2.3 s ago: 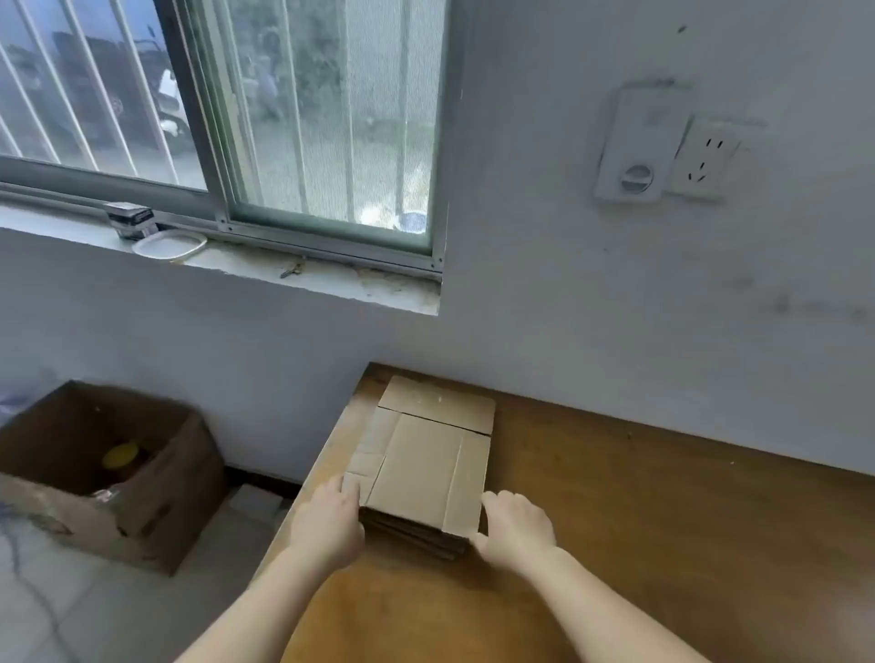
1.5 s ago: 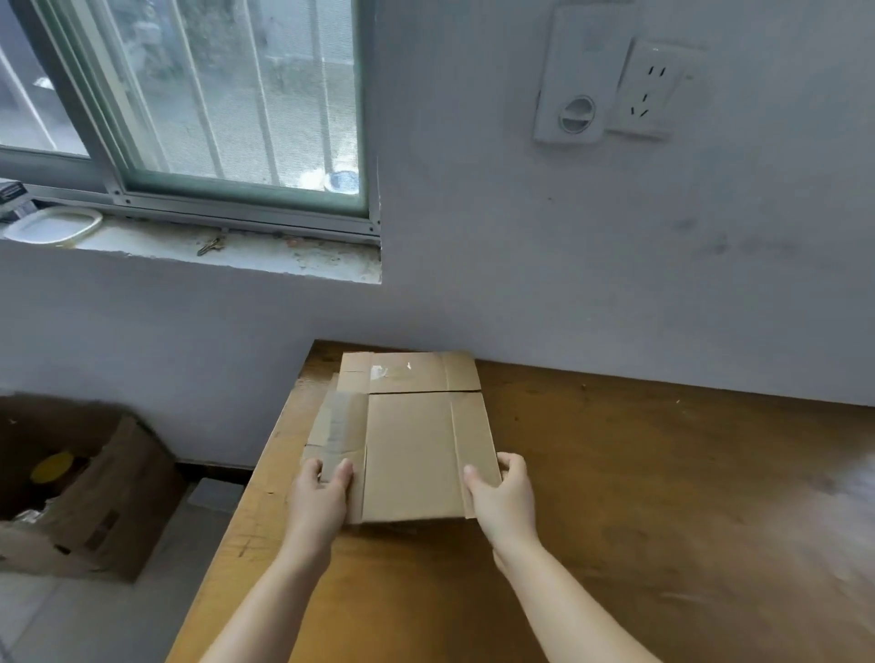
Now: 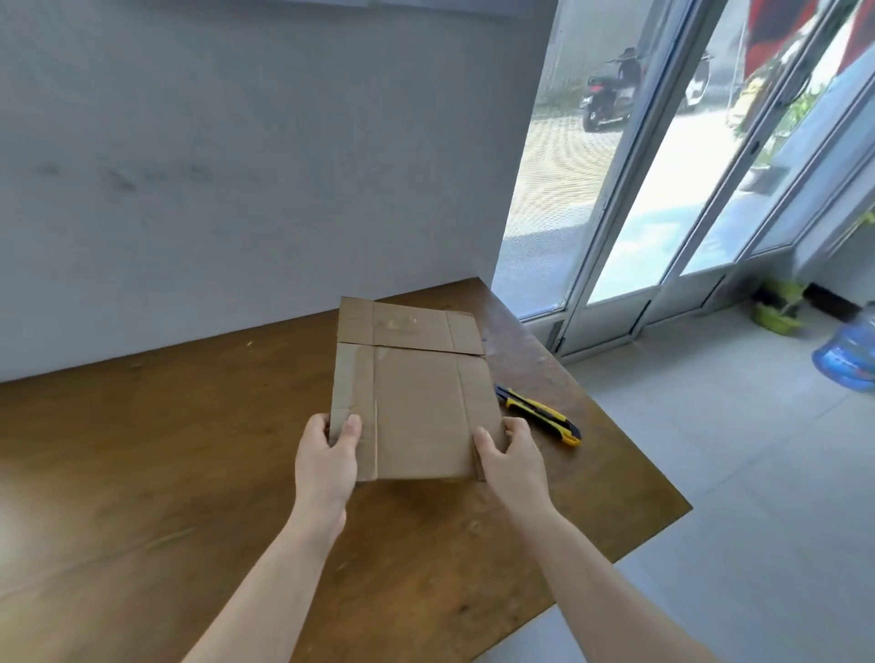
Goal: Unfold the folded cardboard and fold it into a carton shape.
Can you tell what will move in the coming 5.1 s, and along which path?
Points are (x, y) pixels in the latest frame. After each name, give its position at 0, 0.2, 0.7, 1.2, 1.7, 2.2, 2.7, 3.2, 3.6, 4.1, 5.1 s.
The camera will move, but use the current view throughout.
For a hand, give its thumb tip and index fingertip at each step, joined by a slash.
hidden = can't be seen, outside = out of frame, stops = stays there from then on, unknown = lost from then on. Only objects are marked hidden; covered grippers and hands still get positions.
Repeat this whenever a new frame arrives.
small brown cardboard carton: (414, 394) (461, 391) (530, 414) (548, 417) (561, 421) (534, 445) (538, 444) (538, 439) (548, 438) (542, 442) (535, 447)
left hand: (350, 414)/(352, 416) (409, 411)/(406, 413) (512, 418)/(503, 408) (571, 407)/(552, 423) (539, 423)/(553, 426) (454, 456)/(464, 453) (439, 430)/(450, 433) (456, 403)/(457, 423) (448, 405)/(470, 402) (486, 436)/(473, 422) (469, 442)/(489, 433)
right hand: (479, 425)/(498, 416) (522, 422)/(532, 416) (541, 399)/(536, 401) (533, 379)/(520, 385) (564, 385)/(557, 362) (581, 425)/(560, 387) (576, 427)/(568, 375) (583, 421)/(564, 401) (590, 419)/(575, 419) (581, 426)/(554, 406) (532, 437)/(518, 437)

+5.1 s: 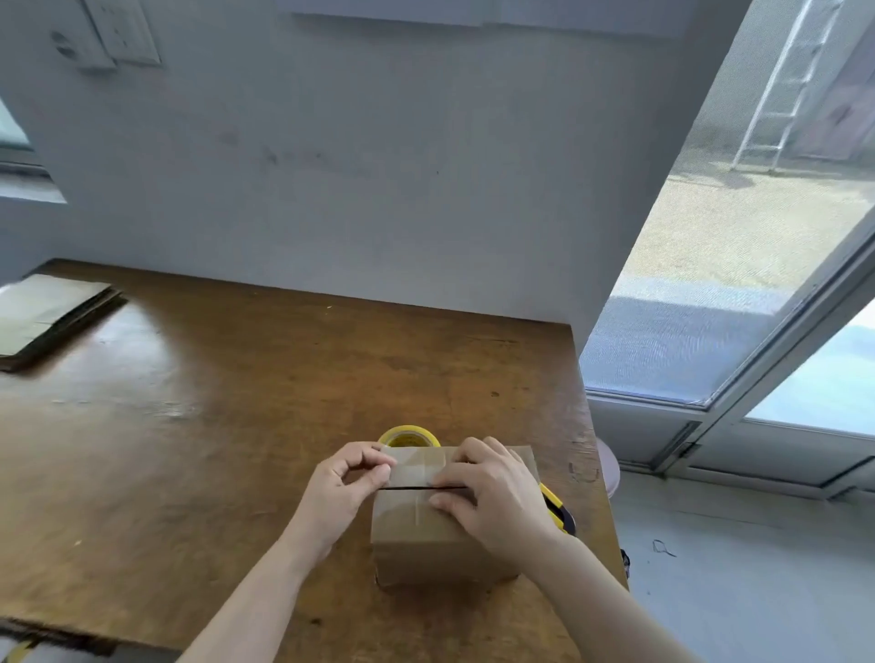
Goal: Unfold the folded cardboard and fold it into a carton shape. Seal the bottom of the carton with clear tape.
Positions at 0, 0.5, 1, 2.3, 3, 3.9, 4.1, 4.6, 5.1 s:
small brown cardboard carton: (444, 513) (443, 507) (443, 505) (449, 530) stops
yellowish roll of clear tape: (409, 443) (406, 449) (376, 375) (459, 470) (457, 474) (455, 461) (450, 468) stops
left hand: (384, 468)/(396, 468) (392, 468)/(383, 440) (368, 406)/(359, 383) (418, 470)/(428, 454) (398, 449)/(411, 439) (416, 448)/(403, 423) (408, 461)/(399, 434) (409, 465)/(398, 444) (410, 466)/(402, 458)
right hand: (429, 495)/(428, 490) (429, 488)/(430, 481) (427, 486)/(429, 478) (459, 499)/(483, 475) (455, 501)/(477, 476) (449, 489)/(474, 467) (445, 501)/(472, 472) stops

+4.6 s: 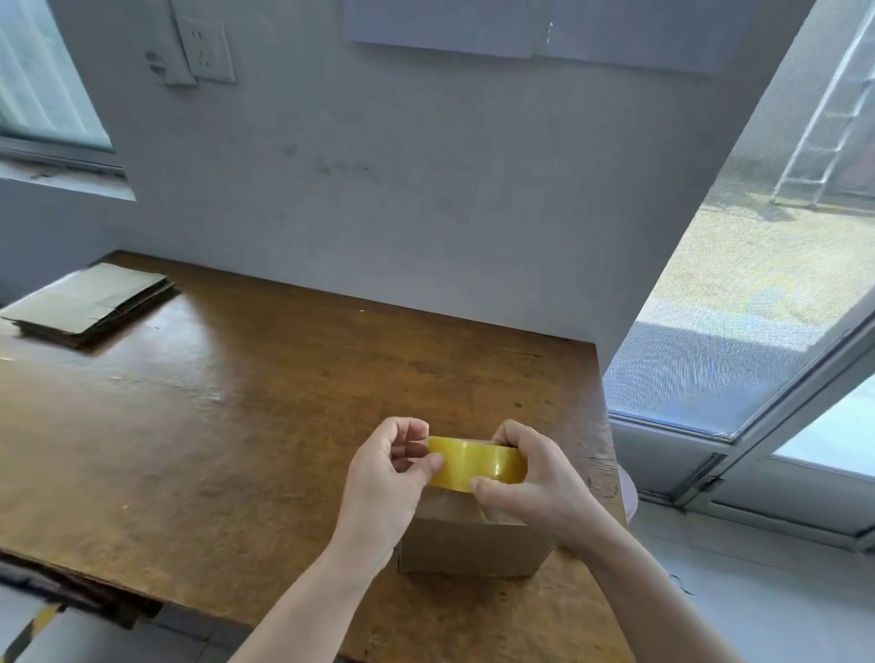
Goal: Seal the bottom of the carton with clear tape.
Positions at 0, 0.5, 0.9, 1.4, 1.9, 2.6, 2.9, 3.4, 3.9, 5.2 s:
yellowish roll of clear tape: (476, 465) (479, 465) (478, 461) (481, 458) (483, 451) (472, 459) (484, 463) (501, 482) (487, 478) (499, 481)
left hand: (440, 454)/(431, 433) (440, 456)/(434, 446) (444, 450)/(429, 422) (428, 431)/(438, 437) (416, 413)/(426, 431) (415, 412)/(420, 396) (413, 469)/(443, 413) (416, 457)/(418, 410) (415, 435)/(420, 465) (435, 462)/(428, 480)
right hand: (472, 487)/(498, 467) (473, 486)/(495, 464) (474, 482)/(496, 463) (476, 481)/(501, 464) (476, 469)/(500, 462) (449, 428)/(437, 421) (470, 413)/(457, 414) (458, 438)/(449, 457) (444, 427)/(446, 443) (453, 425)/(481, 443)

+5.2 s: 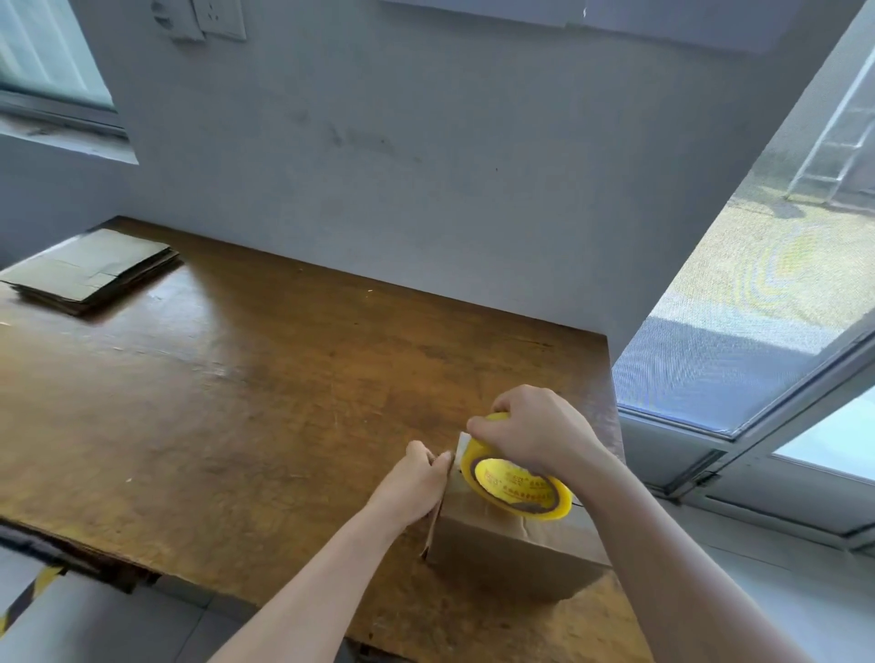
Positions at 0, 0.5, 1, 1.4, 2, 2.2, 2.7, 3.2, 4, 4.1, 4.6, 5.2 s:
small brown cardboard carton: (509, 528) (513, 530) (534, 527) (533, 518) (539, 521) (545, 522) (554, 520) (563, 522) (516, 514) (488, 497) (409, 449) (359, 380)
yellowish roll of clear tape: (517, 476) (515, 478) (530, 474) (599, 503) (591, 505) (604, 505) (645, 512) (680, 547) (617, 540) (587, 541) (473, 511) (405, 489)
left hand: (446, 450)/(438, 468) (443, 452)/(455, 446) (476, 545)/(484, 419) (468, 544)/(479, 423) (472, 430)/(477, 437) (474, 435)/(479, 437) (479, 436)/(476, 445) (480, 439)/(479, 450) (460, 446)/(427, 452) (441, 425)/(409, 400) (411, 397)/(377, 359) (404, 375)/(366, 336)
right hand: (470, 415)/(499, 436) (466, 414)/(496, 434) (488, 414)/(516, 449) (539, 444)/(585, 465) (545, 449)/(566, 458) (551, 449)/(583, 461) (594, 447)/(655, 471) (619, 472)/(683, 504) (567, 477)/(618, 517) (541, 472)/(582, 517) (463, 473)/(483, 491) (393, 432)/(398, 456)

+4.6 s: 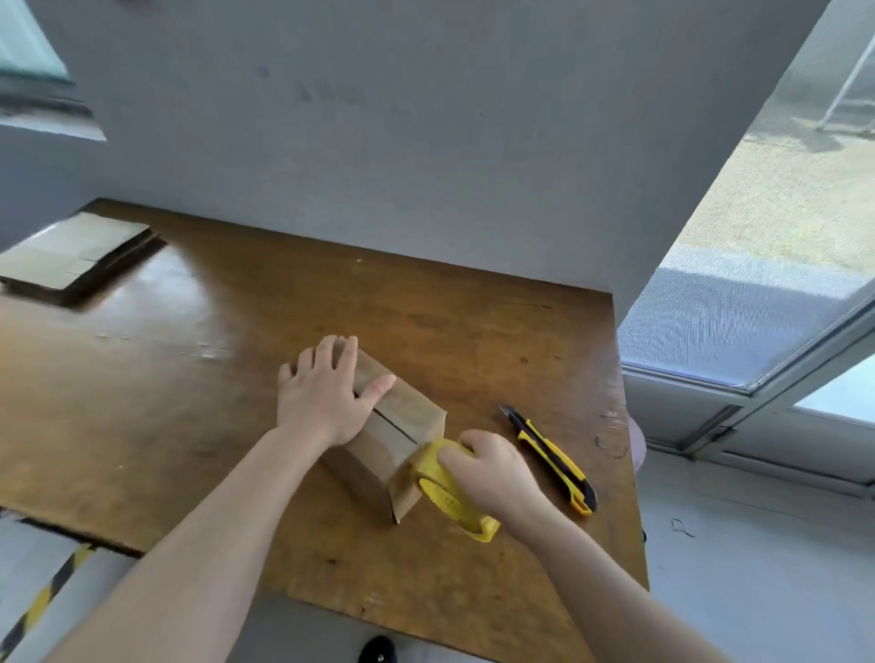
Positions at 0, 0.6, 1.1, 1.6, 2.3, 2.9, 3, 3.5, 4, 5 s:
small brown cardboard carton: (380, 431) (330, 361) (324, 349) (328, 335) (328, 335) (328, 335) (328, 335) (328, 335) (328, 335) (336, 340)
yellowish roll of clear tape: (455, 489) (387, 468) (383, 460) (379, 449) (376, 441) (370, 445) (367, 446) (354, 449) (350, 451) (340, 467)
yellow and black utility knife: (552, 461) (552, 461) (552, 461) (552, 461) (542, 443) (427, 381) (427, 379) (447, 420) stops
left hand: (389, 373)/(355, 334) (382, 350)/(344, 310) (374, 395)/(342, 323) (304, 387)/(298, 390) (365, 411)/(351, 406) (362, 411)/(348, 406) (361, 410)/(346, 403) (357, 412)/(343, 406) (338, 401)/(342, 404) (327, 413)/(337, 418)
right hand: (445, 450)/(466, 468) (373, 410)/(381, 434) (365, 420)/(374, 428) (363, 422)/(375, 416) (529, 440)/(554, 432) (401, 404)/(393, 387) (401, 397)/(392, 385) (432, 413)/(425, 418) (354, 382)/(369, 334) (347, 400)/(334, 337)

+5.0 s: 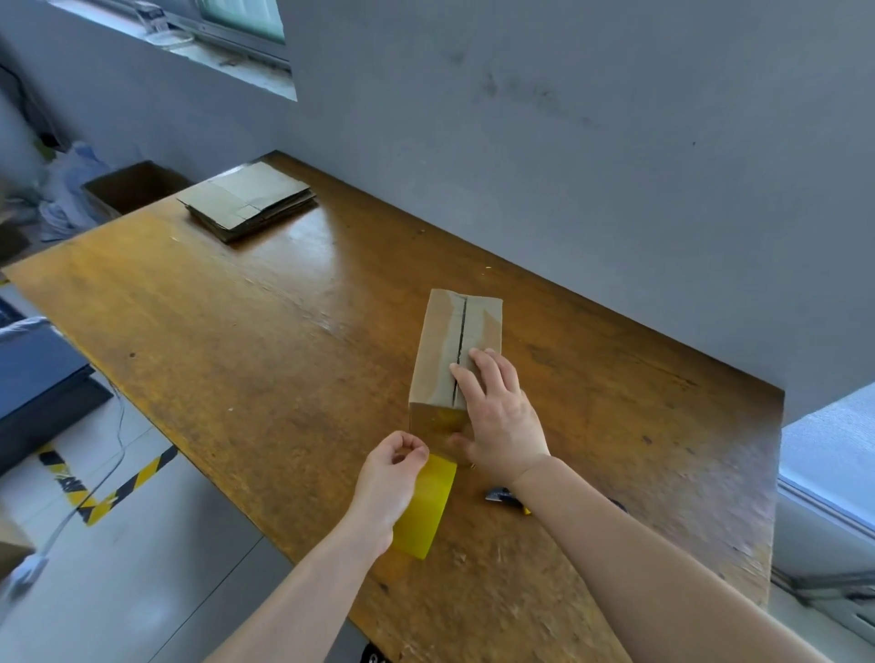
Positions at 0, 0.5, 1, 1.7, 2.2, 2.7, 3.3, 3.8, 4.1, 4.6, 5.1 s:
small brown cardboard carton: (455, 366) (459, 386) (459, 386) (459, 386) (459, 386) (459, 386) (459, 386) (459, 386) (469, 384) (483, 382) (484, 383)
yellowish roll of clear tape: (422, 504) (403, 461) (439, 424) (484, 366) (532, 396) (529, 397) (530, 398) (530, 399) (535, 402) (575, 435) (562, 446)
left hand: (424, 440)/(433, 449) (418, 390)/(423, 407) (429, 370)/(433, 360) (425, 334)/(427, 352) (383, 363)/(388, 373) (393, 394)/(400, 399) (404, 405)/(419, 415) (391, 372)/(404, 368) (419, 371)/(434, 374) (426, 367)/(446, 384) (427, 367)/(438, 381)
right hand: (446, 430)/(453, 360) (437, 402)/(440, 408) (441, 366)/(440, 374) (454, 341)/(481, 353) (483, 335)/(513, 346) (479, 349)/(510, 354) (479, 350)/(509, 349) (483, 355)/(514, 359) (491, 349)/(516, 362) (529, 371)/(561, 402) (527, 390)/(548, 425)

